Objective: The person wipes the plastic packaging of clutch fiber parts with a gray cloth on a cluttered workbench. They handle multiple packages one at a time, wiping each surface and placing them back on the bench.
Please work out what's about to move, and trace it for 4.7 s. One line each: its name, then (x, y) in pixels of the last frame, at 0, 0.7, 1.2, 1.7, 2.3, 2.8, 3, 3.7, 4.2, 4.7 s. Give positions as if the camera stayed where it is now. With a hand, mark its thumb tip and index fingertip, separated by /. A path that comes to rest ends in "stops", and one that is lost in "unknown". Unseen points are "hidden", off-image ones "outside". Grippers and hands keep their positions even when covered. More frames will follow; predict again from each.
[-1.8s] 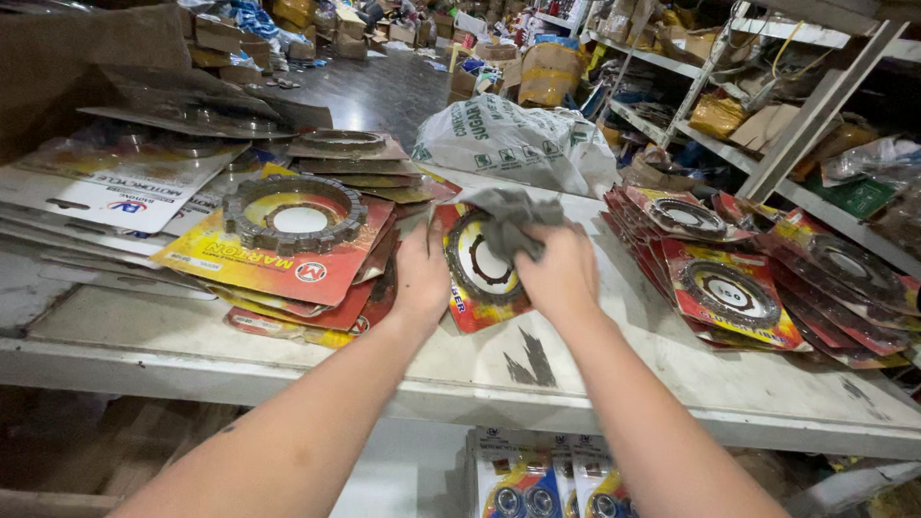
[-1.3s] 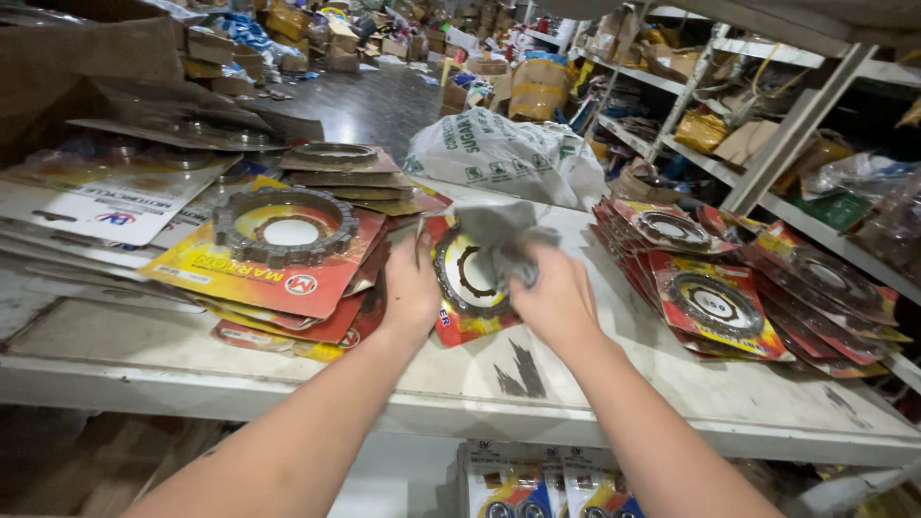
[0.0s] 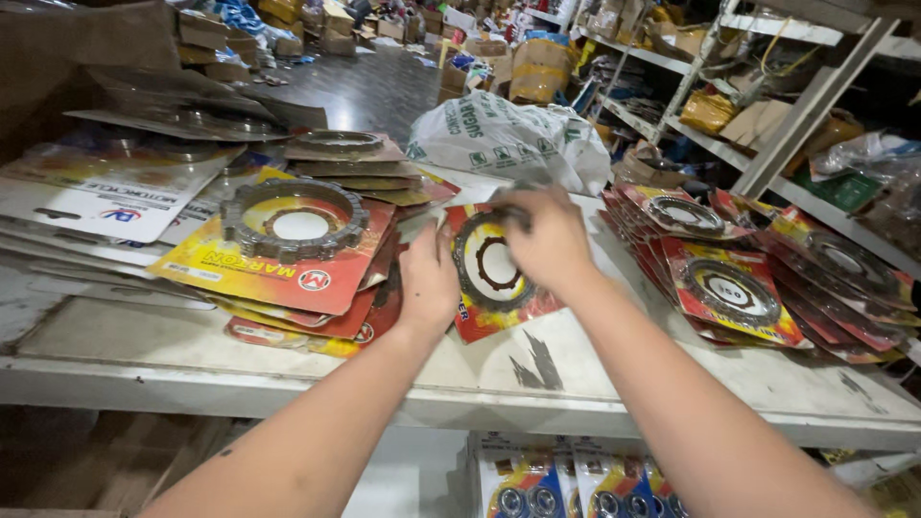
gray cloth: (514, 209) (533, 210) (572, 263) (428, 246) (498, 223) (463, 247) (483, 258) (506, 233) (509, 238) (526, 279)
red clutch fiber package: (497, 268) (499, 267) (502, 271) (503, 274) (497, 288) (509, 283) (492, 235) (493, 251) (493, 251) (500, 240)
left hand: (447, 228)/(445, 226) (450, 229)/(443, 218) (453, 231)/(453, 234) (471, 259)/(456, 227) (451, 250)/(456, 224) (477, 277)/(477, 243) (437, 254)/(453, 238) (487, 271)/(487, 242) (487, 269)/(485, 237) (487, 263)/(489, 236)
right hand: (517, 223)/(503, 207) (531, 217)/(531, 198) (585, 263)/(602, 240) (489, 247)/(506, 213) (540, 255)/(570, 235) (505, 247)/(484, 213) (531, 283)/(525, 262) (528, 214)/(527, 176) (534, 207)/(530, 177) (544, 274)/(550, 254)

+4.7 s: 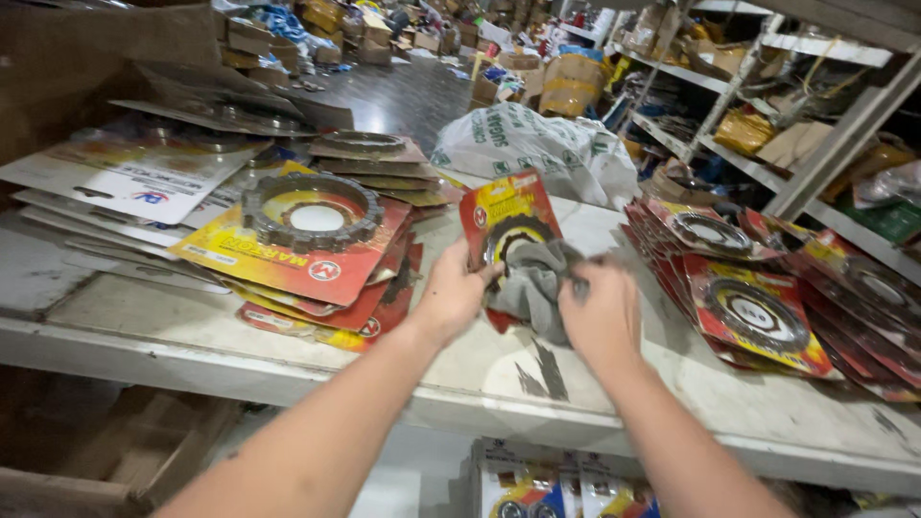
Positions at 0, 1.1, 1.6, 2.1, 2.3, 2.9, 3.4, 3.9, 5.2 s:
gray cloth: (537, 285) (543, 275) (530, 270) (528, 263) (550, 276) (550, 284) (557, 292) (537, 280) (559, 258)
red clutch fiber package: (512, 245) (497, 253) (493, 255) (483, 256) (490, 250) (493, 249) (502, 248) (486, 247) (515, 251)
left hand: (498, 267)/(501, 240) (473, 240)/(484, 232) (474, 242)/(486, 232) (471, 243)/(484, 234) (473, 243)/(486, 240) (473, 243)/(486, 238) (477, 243)/(488, 239) (468, 244)/(483, 237) (490, 254)/(506, 254)
right hand: (555, 280)/(563, 261) (530, 306)/(523, 279) (534, 300)/(515, 270) (533, 304)/(511, 279) (572, 292)/(544, 272) (573, 303)/(542, 279) (552, 306)/(537, 290) (515, 300)/(512, 274) (549, 283)/(570, 256)

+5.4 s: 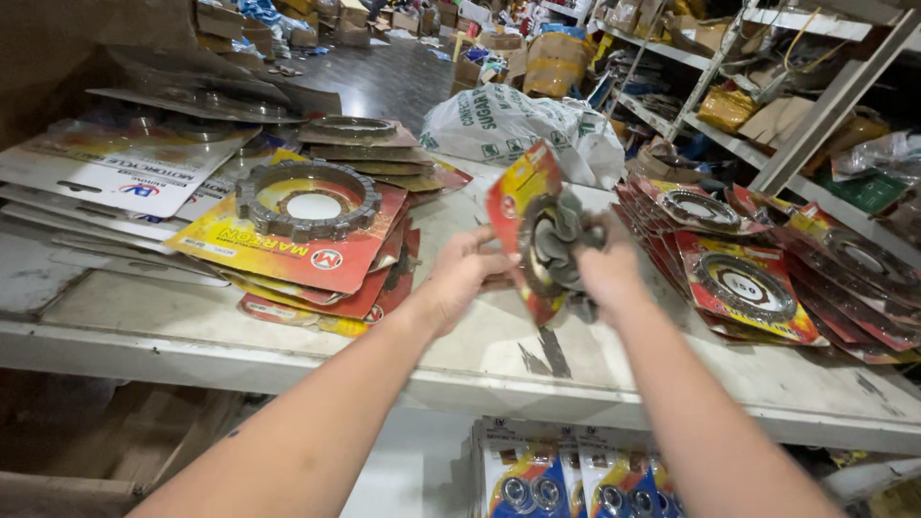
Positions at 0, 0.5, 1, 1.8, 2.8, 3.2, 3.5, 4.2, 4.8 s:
gray cloth: (568, 245) (528, 237) (548, 227) (469, 229) (469, 238) (556, 242) (557, 227) (544, 230) (532, 217)
red clutch fiber package: (535, 235) (536, 284) (533, 269) (518, 269) (541, 266) (537, 257) (518, 246) (514, 254) (499, 248)
left hand: (512, 252)/(523, 244) (499, 269)/(512, 248) (504, 253)/(510, 249) (475, 238)/(464, 215) (483, 219)/(492, 203) (498, 248)/(505, 241) (490, 239)/(495, 229) (491, 247)/(500, 236) (479, 233)/(485, 228)
right hand: (577, 244)/(590, 219) (522, 251)/(503, 230) (580, 239)/(574, 204) (505, 239)/(496, 200) (503, 244)/(495, 218) (605, 241)/(604, 223) (539, 240)/(557, 201) (536, 206)/(536, 182) (521, 235)/(521, 210)

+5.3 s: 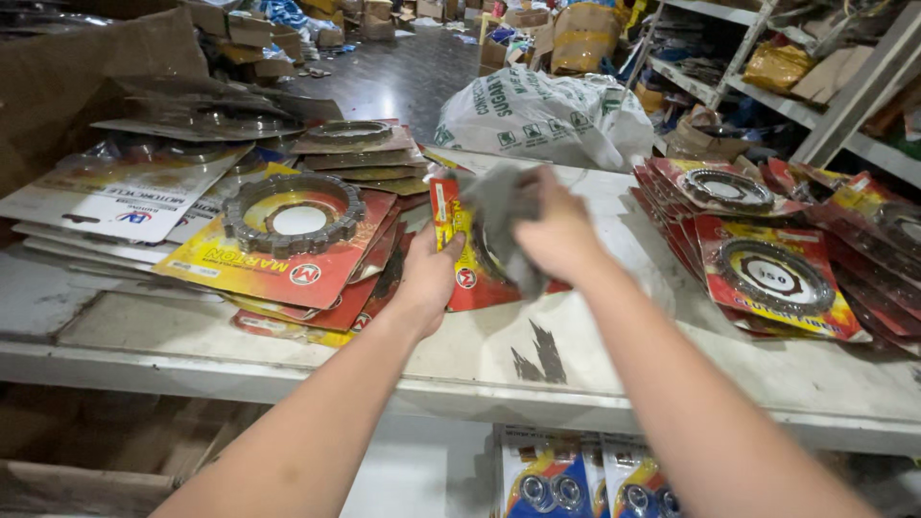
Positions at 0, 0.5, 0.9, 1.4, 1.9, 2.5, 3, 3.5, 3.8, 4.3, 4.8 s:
gray cloth: (507, 223) (519, 211) (599, 183) (478, 147) (469, 159) (521, 168) (517, 202) (505, 214) (515, 228) (549, 231) (504, 259)
red clutch fiber package: (489, 245) (499, 249) (532, 232) (510, 252) (490, 240) (522, 218) (486, 235) (506, 267) (477, 265) (505, 255) (465, 227)
left hand: (461, 241)/(469, 223) (464, 236)/(471, 218) (478, 222)/(487, 206) (493, 177)/(528, 178) (446, 172)/(481, 155) (492, 160)/(521, 166) (454, 192)/(488, 190) (499, 252)/(502, 230) (480, 250)/(489, 225) (500, 250)/(499, 224) (458, 186)/(503, 209)
right hand: (522, 220)/(523, 179) (565, 222)/(565, 182) (617, 195)/(586, 189) (521, 184)/(505, 170) (476, 155)/(452, 190) (520, 245)/(516, 193) (538, 204)/(527, 201) (525, 216)/(528, 190) (495, 256)/(493, 213) (547, 230)/(552, 220) (538, 290)/(533, 255)

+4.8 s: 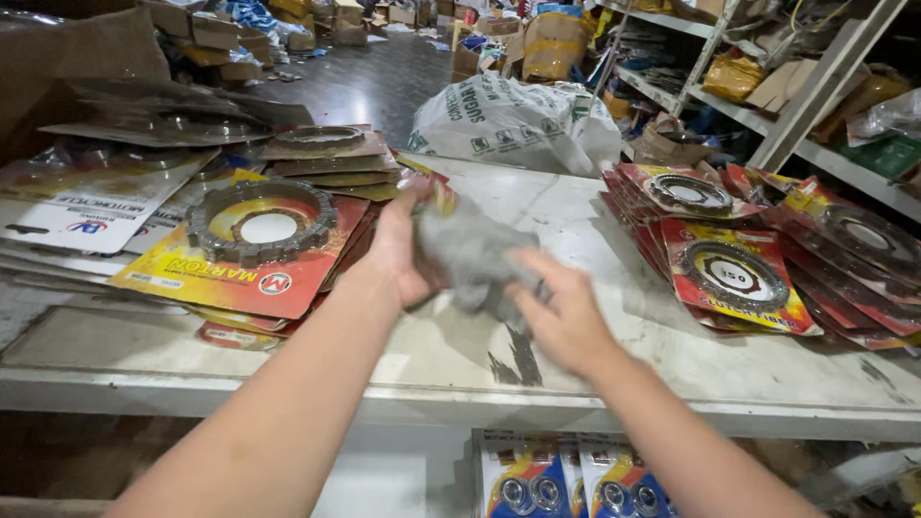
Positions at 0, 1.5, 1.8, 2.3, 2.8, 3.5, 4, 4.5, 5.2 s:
gray cloth: (478, 262) (465, 285) (482, 278) (490, 285) (495, 288) (473, 297) (551, 281) (521, 271) (521, 271)
red clutch fiber package: (439, 230) (451, 250) (454, 254) (466, 251) (466, 256) (456, 269) (430, 229) (557, 200) (664, 242)
left hand: (431, 189)/(476, 212) (435, 263)/(448, 247) (442, 262)/(457, 254) (453, 265)/(461, 258) (455, 263)/(463, 255) (448, 268)/(463, 257) (409, 200)/(401, 186) (496, 154)/(506, 138) (653, 224)/(671, 243)
right hand: (511, 292)/(506, 258) (491, 296)/(482, 258) (501, 269)/(484, 242) (518, 278)/(505, 233) (515, 272)/(510, 236) (484, 287)/(486, 237) (590, 274)/(609, 231) (630, 209)/(615, 192) (680, 273)/(699, 251)

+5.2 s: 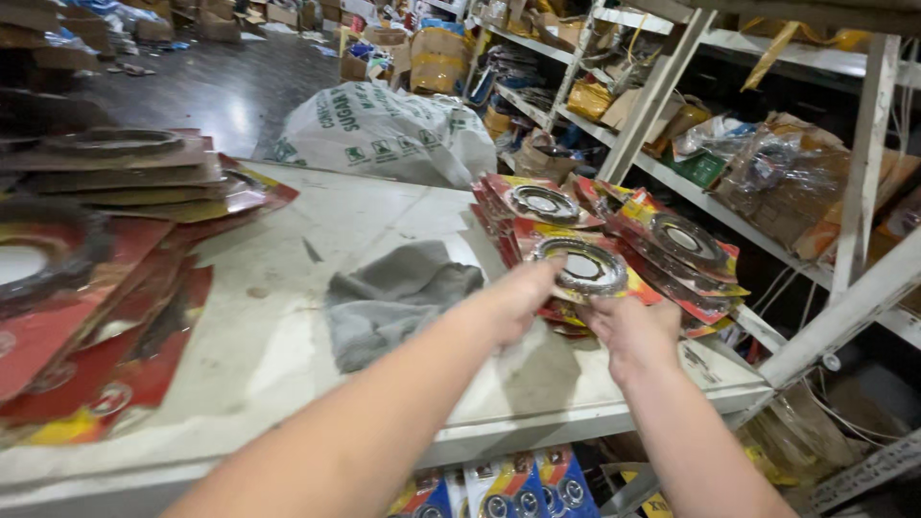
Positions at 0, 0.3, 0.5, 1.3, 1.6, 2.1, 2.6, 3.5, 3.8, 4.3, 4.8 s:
gray cloth: (396, 299) (396, 299) (396, 299) (396, 299) (396, 299) (396, 299) (486, 289) (440, 314) (448, 301) (411, 334) (421, 343)
red clutch fiber package: (578, 269) (589, 267) (645, 297) stops
yellow-red Markon clutch package: (43, 281) (43, 281) (43, 281) (276, 280) (315, 279) (395, 267) (396, 292) (373, 301) (385, 306) (393, 316) (380, 334)
left hand: (570, 249)/(590, 268) (582, 252)/(584, 271) (502, 193)/(496, 188) (243, 208)/(234, 181) (259, 229)/(228, 193) (376, 225)/(384, 203) (386, 269)/(380, 235) (358, 250)/(360, 233) (361, 250)/(361, 234) (382, 261)/(379, 254) (398, 288)/(383, 254)
right hand: (598, 301)/(617, 277) (615, 289)/(680, 265) (621, 256)/(677, 214) (349, 248)/(364, 252) (385, 233)/(395, 266) (498, 222)/(481, 226) (541, 240)/(559, 217) (384, 294)/(377, 269) (441, 282)/(446, 262) (447, 264)/(419, 237) (379, 246)/(365, 233)

